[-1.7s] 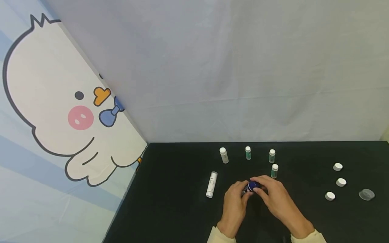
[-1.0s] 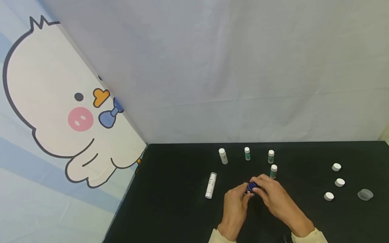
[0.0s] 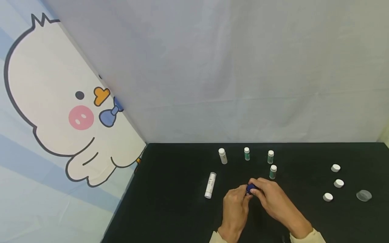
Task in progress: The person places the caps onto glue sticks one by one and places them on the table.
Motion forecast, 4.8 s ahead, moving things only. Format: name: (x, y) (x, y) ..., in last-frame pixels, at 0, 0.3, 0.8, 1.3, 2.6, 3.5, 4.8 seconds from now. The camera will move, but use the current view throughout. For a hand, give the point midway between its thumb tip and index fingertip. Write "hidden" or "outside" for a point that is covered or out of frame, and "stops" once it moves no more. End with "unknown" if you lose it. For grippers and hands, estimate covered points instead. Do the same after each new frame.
blue glue stick: (247, 191) (246, 191) (242, 188) (237, 187) (225, 187) (223, 185) hidden
blue glue stick cap: (251, 188) (251, 187) (246, 182) (240, 178) (227, 178) (224, 179) (223, 178)
left hand: (246, 188) (246, 188) (240, 184) (231, 180) (218, 183) (217, 186) (222, 181)
right hand: (243, 182) (243, 182) (239, 177) (234, 172) (221, 176) (219, 175) (224, 176)

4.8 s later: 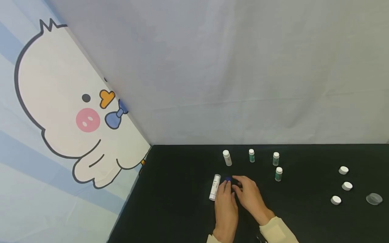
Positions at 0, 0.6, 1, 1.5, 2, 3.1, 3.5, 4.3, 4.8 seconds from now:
left hand: (227, 183) (237, 181) (243, 179) (250, 177) (255, 175) (263, 172) (268, 169) (271, 169) (272, 168)
right hand: (229, 178) (246, 185) (262, 187) (281, 189) (299, 189) (318, 190) (321, 190) stops

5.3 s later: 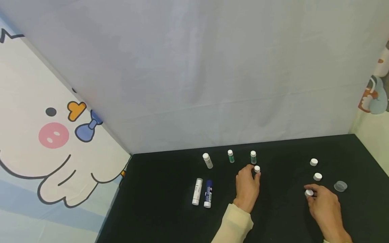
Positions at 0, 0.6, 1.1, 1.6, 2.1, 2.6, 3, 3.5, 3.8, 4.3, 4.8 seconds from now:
green glue stick: (256, 173) (254, 176) (252, 179) (249, 182) (248, 187) (247, 188) (245, 189) (242, 194) (241, 195) (240, 196) (240, 199)
white glue stick cap: (309, 193) (307, 191) (300, 188) (289, 186) (281, 185) (273, 184) (266, 184) (258, 186) (254, 187) (250, 190) (246, 193)
left hand: (251, 167) (249, 171) (248, 174) (246, 177) (244, 181) (242, 184) (240, 185) (238, 188) (237, 189) (236, 191) (236, 193)
right hand: (298, 187) (296, 185) (290, 182) (281, 181) (272, 180) (264, 180) (258, 180) (251, 182) (248, 184) (244, 186) (241, 189)

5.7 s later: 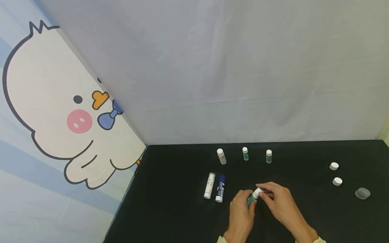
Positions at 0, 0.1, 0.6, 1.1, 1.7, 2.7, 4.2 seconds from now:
green glue stick: (252, 198) (252, 199) (252, 198) (250, 197) (250, 199) (242, 192) (237, 189)
white glue stick cap: (258, 192) (258, 192) (257, 193) (254, 193) (253, 194) (244, 184) (238, 181)
left hand: (249, 192) (249, 193) (250, 193) (249, 194) (247, 193) (238, 187) (232, 188)
right hand: (251, 186) (251, 186) (250, 187) (247, 186) (246, 188) (238, 178) (233, 176)

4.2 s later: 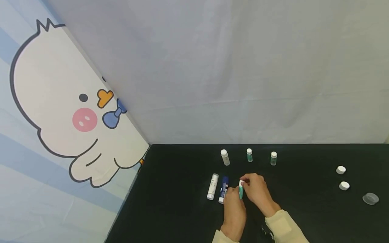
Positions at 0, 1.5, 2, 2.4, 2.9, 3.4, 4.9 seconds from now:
left hand: (235, 190) (234, 190) (233, 193) (235, 192) (240, 186) (245, 180) (257, 174)
right hand: (237, 178) (234, 179) (235, 181) (243, 181) (260, 183) (275, 180) (315, 189)

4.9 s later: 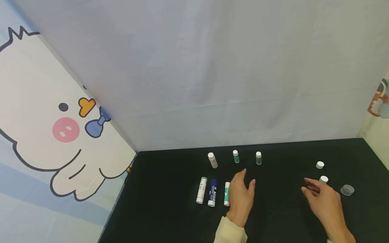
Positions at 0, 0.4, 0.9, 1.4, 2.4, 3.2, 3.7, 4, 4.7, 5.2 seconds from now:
green glue stick: (258, 158) (258, 158) (258, 158) (258, 158) (258, 158) (258, 158) (259, 159) (258, 160) (260, 166) (260, 171)
white glue stick cap: (323, 180) (323, 180) (323, 180) (323, 180) (323, 180) (324, 179) (324, 181) (323, 183) (319, 181) (310, 180)
left hand: (243, 171) (246, 168) (249, 165) (251, 161) (253, 156) (253, 155) (255, 156) (255, 157) (256, 163) (256, 166)
right hand: (296, 180) (301, 180) (309, 179) (311, 177) (312, 176) (312, 176) (314, 178) (314, 179) (309, 176) (302, 175)

